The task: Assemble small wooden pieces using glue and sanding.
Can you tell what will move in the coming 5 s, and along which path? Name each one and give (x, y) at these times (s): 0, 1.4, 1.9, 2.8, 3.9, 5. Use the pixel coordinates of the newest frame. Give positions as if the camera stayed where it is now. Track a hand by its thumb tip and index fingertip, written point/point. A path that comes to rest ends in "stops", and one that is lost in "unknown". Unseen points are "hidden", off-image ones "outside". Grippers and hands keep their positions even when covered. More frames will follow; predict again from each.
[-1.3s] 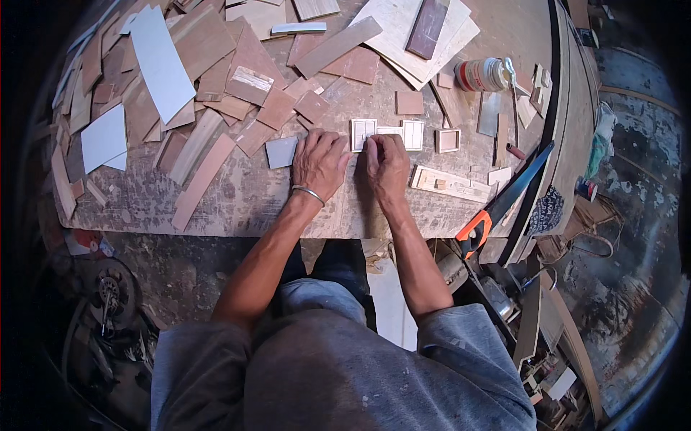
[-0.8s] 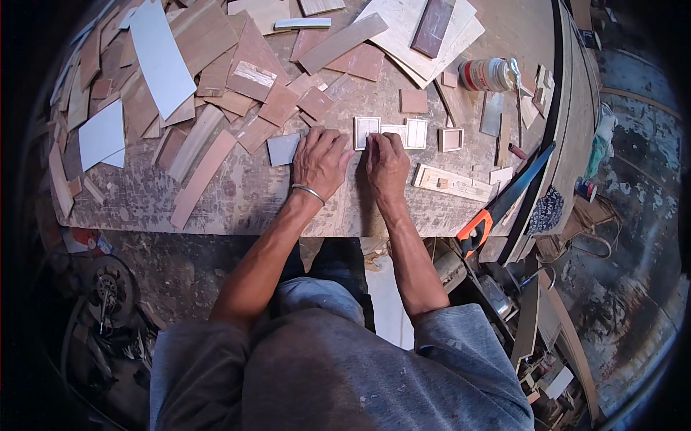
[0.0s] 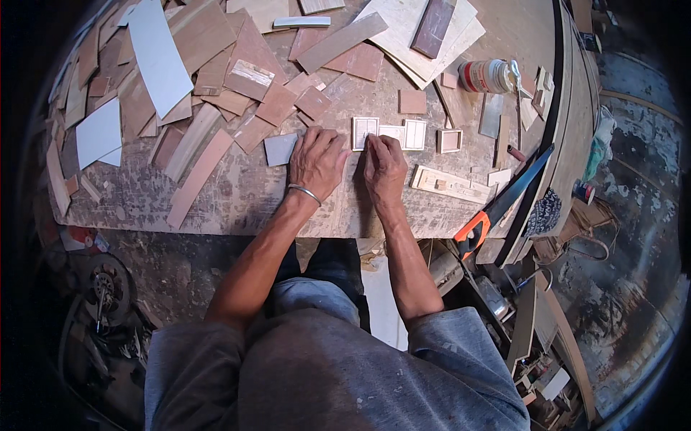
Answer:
left hand: (346, 153)/(342, 140) (355, 144)/(359, 132) (355, 143)/(358, 131) stops

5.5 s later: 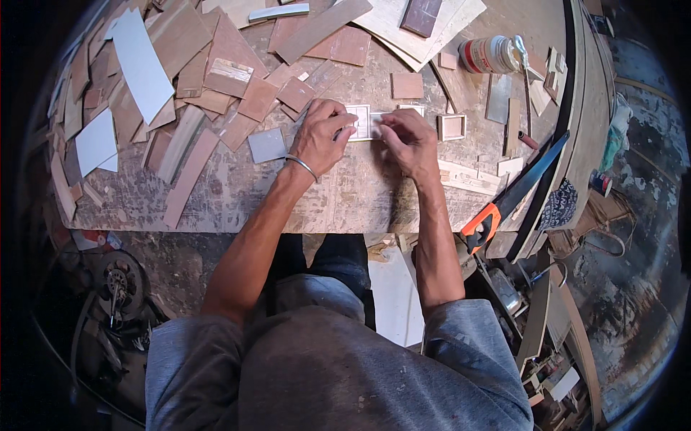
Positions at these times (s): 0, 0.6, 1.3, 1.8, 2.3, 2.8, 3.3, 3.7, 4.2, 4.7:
tiny wooden handle piece: hidden hidden hidden hidden hidden hidden hidden (475, 169) (484, 181) (502, 216)
left hand: (350, 130)/(354, 119) (349, 127)/(351, 120) (347, 133)/(350, 117) (300, 199)/(292, 207) (356, 208)/(346, 214) (416, 200)/(404, 202) (438, 192)/(442, 192) (368, 208)/(364, 200) (454, 201)/(451, 190) (501, 221)/(500, 210)
right hand: (381, 129)/(382, 120) (397, 150)/(399, 142) (400, 158)/(402, 150) (416, 227)/(418, 237) (446, 216)/(447, 218) (463, 211)/(462, 214) (437, 228)/(436, 207) (475, 172)/(475, 168) (487, 185)/(480, 179) (502, 224)/(500, 216)

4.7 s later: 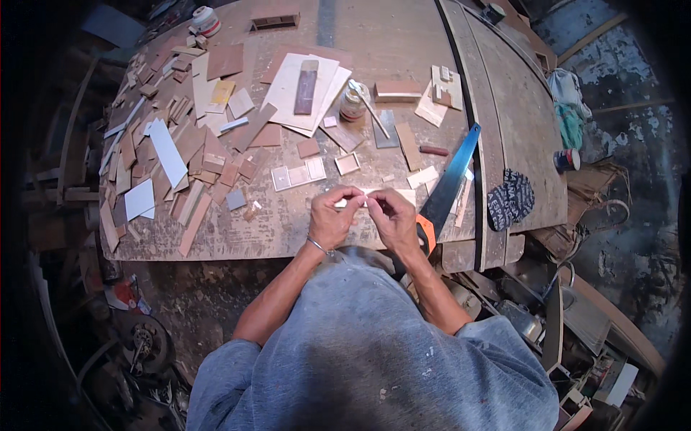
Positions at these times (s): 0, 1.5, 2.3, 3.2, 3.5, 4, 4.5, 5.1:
tiny wooden handle piece: (365, 197) (319, 90) (294, 89) (313, 155) (321, 168) (324, 216) (318, 232) (301, 213)
left hand: (362, 199)/(364, 194) (310, 137)/(314, 115) (287, 99)/(291, 93) (309, 160)/(307, 153) (318, 174)/(317, 166) (321, 223)/(321, 215) (313, 231)/(316, 229) (298, 214)/(306, 216)
right hand: (367, 203)/(367, 199) (321, 95)/(324, 92) (300, 90)/(295, 85) (322, 163)/(321, 153) (332, 180)/(328, 171) (332, 225)/(330, 219) (326, 245)/(323, 239) (351, 220)/(351, 216)

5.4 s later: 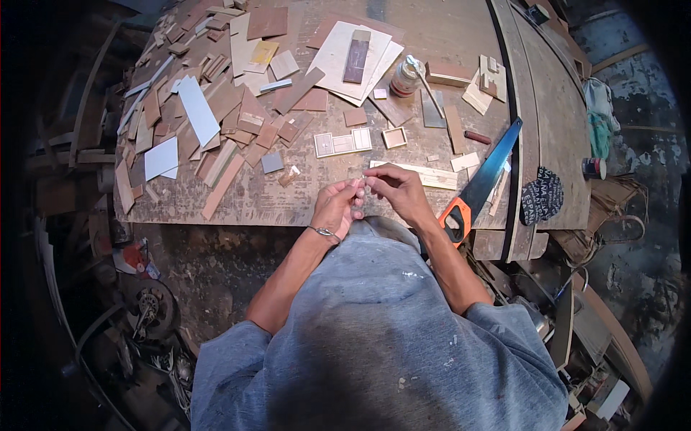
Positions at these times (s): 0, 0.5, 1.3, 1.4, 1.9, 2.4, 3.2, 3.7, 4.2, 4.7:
tiny wooden handle piece: (364, 178) (367, 181) (402, 112) (391, 104) (350, 126) (349, 124) (405, 94) (415, 87) (399, 70) (398, 69)
left hand: (355, 180)/(362, 184) (360, 183)/(368, 187) (395, 117)/(396, 122) (389, 108)/(391, 111) (348, 123)/(350, 126) (349, 121)/(350, 123) (401, 97)/(400, 91) (411, 90)/(410, 86) (397, 74)/(397, 71) (396, 70)/(396, 70)
right hand: (373, 180)/(368, 173) (372, 182)/(369, 182) (415, 110)/(415, 109) (425, 87)/(424, 88) (418, 68)/(417, 67) (428, 66)/(427, 70) (412, 91)/(410, 94) (420, 86)/(416, 90) (419, 76)/(417, 65) (422, 73)/(414, 59)

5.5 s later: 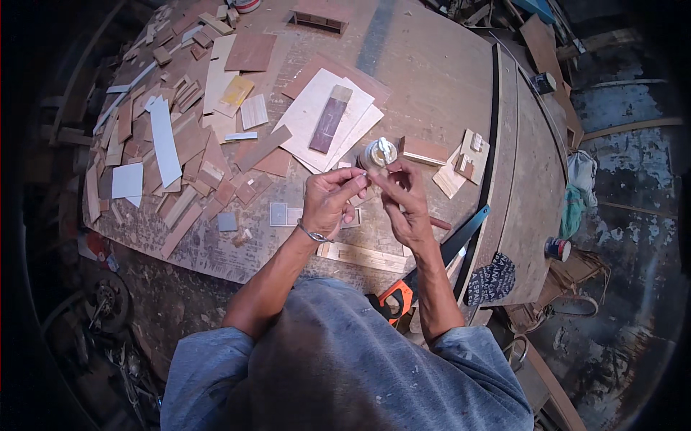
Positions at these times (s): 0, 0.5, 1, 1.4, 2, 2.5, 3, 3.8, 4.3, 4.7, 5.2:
tiny wooden handle piece: (366, 175) (369, 201) (340, 252) (310, 272) (301, 276) (301, 276) (312, 216) stops
left hand: (361, 180)/(366, 175) (361, 203)/(366, 196) (340, 249)/(344, 240) (310, 264)/(318, 260) (305, 277)/(312, 269) (301, 283)/(311, 270) (269, 246)/(267, 235) (272, 250)/(269, 236) stops
right hand: (387, 198)/(373, 176) (376, 207)/(376, 198) (350, 246)/(349, 241) (326, 263)/(325, 253) (318, 271)/(315, 259) (315, 271)/(314, 261) (320, 220)/(320, 216) (326, 216)/(324, 211) (324, 217)/(323, 209) (324, 216)/(323, 212) (324, 217)/(325, 217)

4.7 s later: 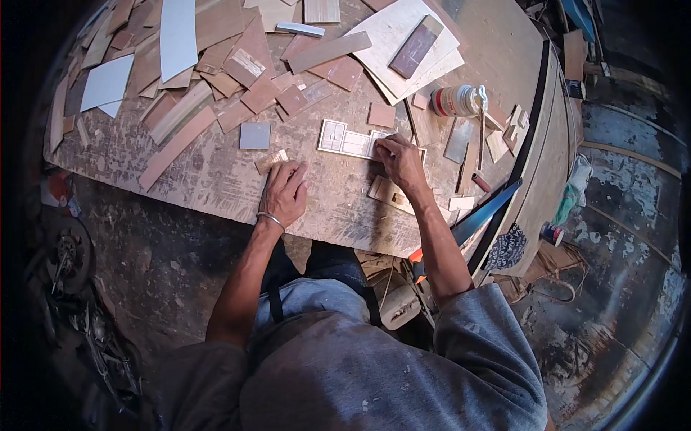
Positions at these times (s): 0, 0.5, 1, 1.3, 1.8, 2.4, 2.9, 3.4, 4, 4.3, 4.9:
left hand: (305, 184)/(306, 164) (305, 184)/(306, 163) (306, 185)/(306, 164) (306, 186)/(306, 164) (342, 176)/(348, 161) (355, 166)/(366, 145) (319, 185)/(322, 173) (309, 176)/(308, 155) stops
right hand: (381, 150)/(379, 144) (380, 150)/(380, 151) (381, 149)/(377, 147) (380, 152)/(381, 144) (382, 159)/(383, 152) (372, 164)/(374, 148) (381, 157)/(383, 149) (376, 152)/(376, 144) stops

